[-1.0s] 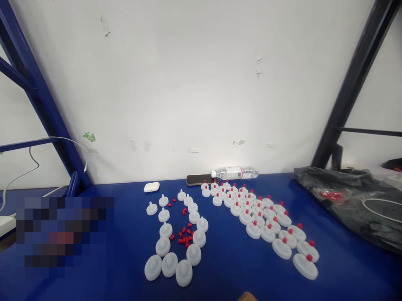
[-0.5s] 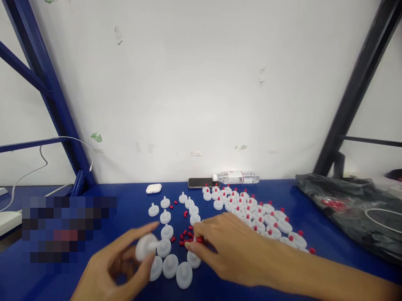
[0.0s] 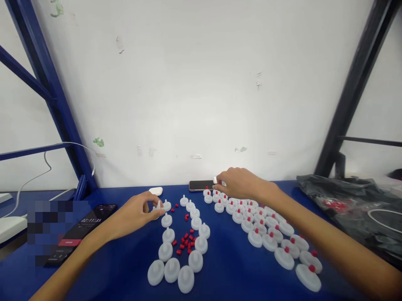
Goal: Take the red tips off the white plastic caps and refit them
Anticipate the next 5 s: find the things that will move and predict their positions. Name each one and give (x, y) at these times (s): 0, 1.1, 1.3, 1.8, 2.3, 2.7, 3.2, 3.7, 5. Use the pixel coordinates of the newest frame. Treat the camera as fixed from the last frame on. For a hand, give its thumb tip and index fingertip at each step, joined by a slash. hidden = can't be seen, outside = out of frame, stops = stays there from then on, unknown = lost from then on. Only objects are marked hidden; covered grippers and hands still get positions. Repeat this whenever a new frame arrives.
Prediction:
white plastic cap: (158, 204) hidden hidden hidden (154, 215) stops
white plastic cap: (217, 191) (182, 194) (179, 198) (157, 210) (151, 183) (151, 191) (152, 208) hidden (143, 211)
white plastic cap: (209, 199) (209, 199) (209, 199) (209, 199) (209, 199) (209, 199) (207, 199) (182, 195) (160, 192)
left hand: (167, 208)/(162, 209) (190, 198)/(185, 191) (189, 202)/(182, 199) (166, 224)/(163, 214) (158, 181)/(155, 186) (161, 194)/(158, 196) (163, 197)/(158, 200) (190, 200)/(191, 192) (167, 194)/(166, 193)
right hand: (215, 188)/(223, 192) (187, 187)/(198, 199) (184, 193)/(197, 206) (168, 209)/(173, 221) (187, 188)/(191, 195) (198, 189)/(199, 191) (208, 195)/(208, 197) (188, 193)/(191, 195) (207, 189)/(209, 189)

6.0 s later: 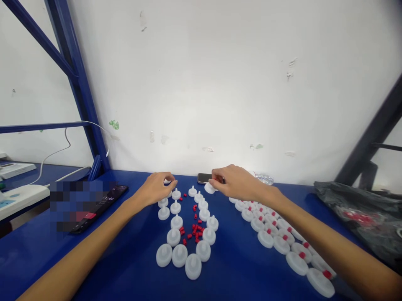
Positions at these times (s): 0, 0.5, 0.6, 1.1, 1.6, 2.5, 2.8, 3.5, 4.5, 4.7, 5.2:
white plastic cap: (210, 187) (192, 191) (192, 192) (187, 190) (190, 190) (184, 192) (187, 201) (177, 183) (185, 190) stops
white plastic cap: (224, 193) (224, 193) (224, 193) (224, 193) (224, 193) (224, 193) (224, 193) (216, 188) (218, 188) (207, 187) (197, 185)
left hand: (178, 182)/(176, 185) (203, 200)/(200, 205) (199, 200)/(193, 214) (194, 200)/(193, 202) (202, 198)/(191, 204) (187, 189)/(187, 193) (190, 197)/(190, 199) (179, 180)/(179, 182) (189, 179)/(189, 180) (201, 188)/(198, 175) (200, 190)/(199, 181)
right hand: (212, 181)/(221, 188) (196, 185)/(212, 199) (195, 186)/(210, 203) (192, 188)/(207, 203) (193, 189)/(213, 201) (224, 185)/(224, 183) (227, 193)/(227, 191) (220, 186)/(212, 184) (218, 185)/(219, 186) (207, 183)/(209, 185) (201, 184)/(209, 194)

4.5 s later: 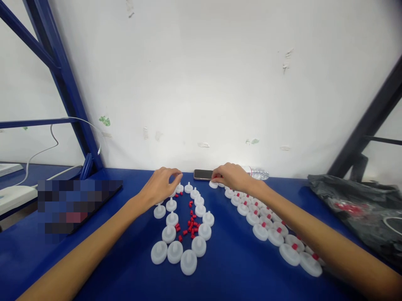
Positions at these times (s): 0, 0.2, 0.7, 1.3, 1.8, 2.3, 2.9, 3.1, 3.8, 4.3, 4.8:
white plastic cap: (214, 184) (201, 183) (191, 182) (161, 164) (154, 187) (162, 190) (169, 173) (168, 176) (152, 193) (156, 201) hidden
white plastic cap: (222, 185) (222, 185) (222, 185) (222, 185) (222, 185) (222, 185) (222, 185) (222, 185) (222, 185) (217, 190) (185, 187)
small red tip: (214, 179) (213, 179) (211, 178) (206, 176) hidden hidden hidden hidden hidden hidden hidden
left hand: (184, 176)/(184, 177) (196, 184)/(193, 172) (195, 186)/(194, 178) (165, 164)/(163, 170) (157, 191)/(153, 192) (167, 194)/(165, 195) (173, 173)/(175, 176) (178, 178)/(175, 179) (161, 190)/(155, 191) (165, 195)/(156, 197) (192, 197)/(193, 190)
right hand: (214, 181)/(215, 182) (202, 179)/(204, 181) (196, 181)/(204, 191) (199, 183)/(205, 186) (193, 203)/(197, 203) (198, 196)/(198, 198) (198, 184)/(206, 190) (202, 182)/(206, 186) (228, 192)/(229, 189) (220, 187)/(221, 187) (191, 182)/(190, 186)

